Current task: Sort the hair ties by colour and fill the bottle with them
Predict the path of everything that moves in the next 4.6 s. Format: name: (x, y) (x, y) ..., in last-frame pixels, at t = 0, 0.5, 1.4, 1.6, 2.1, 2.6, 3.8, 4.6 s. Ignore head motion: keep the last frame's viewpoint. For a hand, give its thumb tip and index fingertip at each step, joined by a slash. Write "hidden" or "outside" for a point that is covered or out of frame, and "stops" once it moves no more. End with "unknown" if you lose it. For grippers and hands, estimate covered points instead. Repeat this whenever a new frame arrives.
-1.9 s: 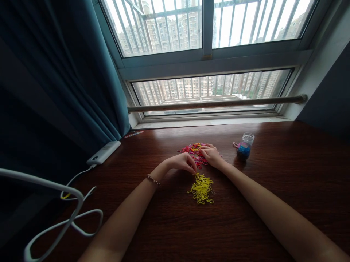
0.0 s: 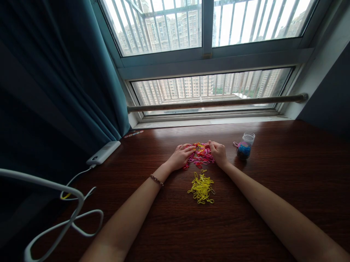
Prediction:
left hand: (191, 155)/(198, 151) (190, 156)/(198, 151) (190, 155)/(197, 150) (189, 152)/(193, 149) (184, 146)/(185, 143) (194, 155)/(195, 155) (195, 156)/(198, 151) (194, 154)/(195, 146)
right hand: (210, 141)/(205, 147) (210, 141)/(205, 147) (210, 142)/(205, 148) (210, 141)/(205, 148) (202, 153)/(202, 162) (207, 143)/(205, 146) (207, 142)/(202, 150) (201, 147)/(198, 148)

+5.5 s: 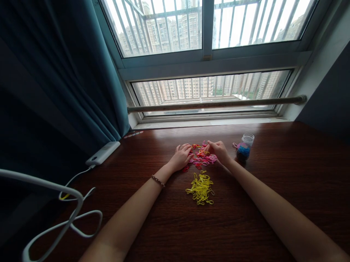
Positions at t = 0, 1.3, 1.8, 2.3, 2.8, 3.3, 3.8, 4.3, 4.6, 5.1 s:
left hand: (193, 155)/(194, 149) (197, 153)/(197, 143) (196, 153)/(197, 149) (195, 152)/(196, 149) (191, 150)/(191, 150) (206, 167)/(207, 167) (198, 158)/(201, 155) (198, 158)/(203, 153) (198, 158)/(201, 151) (202, 161)/(202, 161)
right hand: (207, 141)/(207, 153) (210, 142)/(208, 151) (211, 142)/(208, 150) (213, 140)/(210, 150) (212, 140)/(209, 149) (217, 138)/(211, 145) (210, 140)/(207, 150) (212, 138)/(210, 145) (211, 142)/(209, 149) (211, 143)/(208, 148)

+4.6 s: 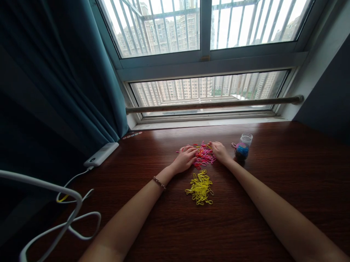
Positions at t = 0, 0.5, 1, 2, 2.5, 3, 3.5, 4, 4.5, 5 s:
left hand: (197, 158)/(200, 151) (201, 162)/(201, 161) (198, 155)/(200, 146) (196, 155)/(198, 147) (199, 161)/(199, 160) (196, 157)/(198, 157) (193, 158)/(199, 158) (191, 154)/(192, 155) (191, 154)/(193, 153) (200, 166)/(198, 166)
right hand: (210, 143)/(208, 149) (210, 143)/(207, 148) (210, 143)/(207, 148) (212, 142)/(209, 149) (214, 139)/(210, 148) (205, 150)/(203, 162) (204, 149)/(201, 154) (207, 145)/(205, 146) (204, 161)/(200, 162) (199, 156)/(196, 158)

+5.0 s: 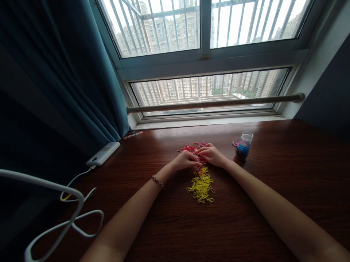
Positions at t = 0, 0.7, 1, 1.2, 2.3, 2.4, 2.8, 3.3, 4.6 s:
left hand: (201, 164)/(199, 165) (193, 155)/(199, 153) (193, 155)/(199, 152) (194, 154)/(197, 152) (187, 148)/(188, 147) (187, 147)/(188, 147) (197, 156)/(197, 155) (194, 152)/(192, 159) (189, 169)/(193, 163)
right hand: (200, 155)/(197, 156) (205, 148)/(201, 151) (209, 143)/(206, 147) (208, 143)/(206, 148) (209, 143)/(209, 149) (208, 149)/(208, 155) (206, 162)/(205, 164) (203, 175)/(201, 172) (208, 164)/(207, 165)

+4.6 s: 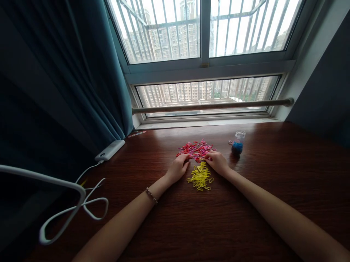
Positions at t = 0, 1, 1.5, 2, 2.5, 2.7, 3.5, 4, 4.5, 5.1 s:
small clear plastic bottle: (238, 143) (238, 143) (238, 143) (238, 141) (230, 157) (228, 159) (223, 167) (220, 165) (217, 167) (215, 170)
pile of yellow hair ties: (201, 177) (201, 180) (201, 179) (201, 179) (201, 179) (201, 179) (206, 178) stops
left hand: (189, 163)/(192, 157) (196, 167)/(201, 164) (196, 169)/(200, 167) (197, 169)/(200, 167) (197, 169)/(200, 168) (200, 179)/(201, 168) (199, 182)/(200, 177) (197, 167)/(198, 167) (197, 168)/(199, 166) (199, 164)/(199, 161)
right hand: (206, 159)/(205, 160) (201, 165)/(201, 170) (233, 136)/(247, 128) (232, 140)/(242, 134) (225, 159)/(231, 152) (224, 163)/(229, 152) (219, 172)/(222, 159) (218, 171)/(216, 155) (216, 174)/(214, 158) (215, 177)/(213, 162)

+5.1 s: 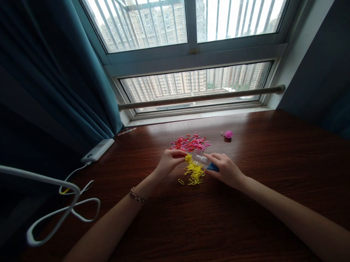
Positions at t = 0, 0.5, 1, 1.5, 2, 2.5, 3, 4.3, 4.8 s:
small clear plastic bottle: (207, 163) (206, 165) (205, 166) (205, 165) (204, 166) (202, 155) (174, 147) (179, 153) (184, 158)
small bunch of yellow hair ties: (189, 159) (193, 161) (194, 162) (194, 163) (196, 165) (201, 152) (175, 145) (181, 154) hidden
left hand: (189, 159)/(189, 156) (193, 160)/(193, 158) (191, 161)/(191, 162) (190, 160)/(192, 155) (192, 160)/(193, 160) (198, 171)/(196, 150) (177, 156)/(172, 144) (175, 159)/(177, 148) (181, 164)/(184, 153)
right hand: (206, 170)/(204, 156) (205, 172)/(202, 157) (204, 174)/(201, 160) (204, 173)/(201, 160) (204, 174)/(201, 161) (201, 159)/(201, 148) (191, 159)/(186, 159) (196, 159)/(195, 160) (197, 155)/(200, 153)

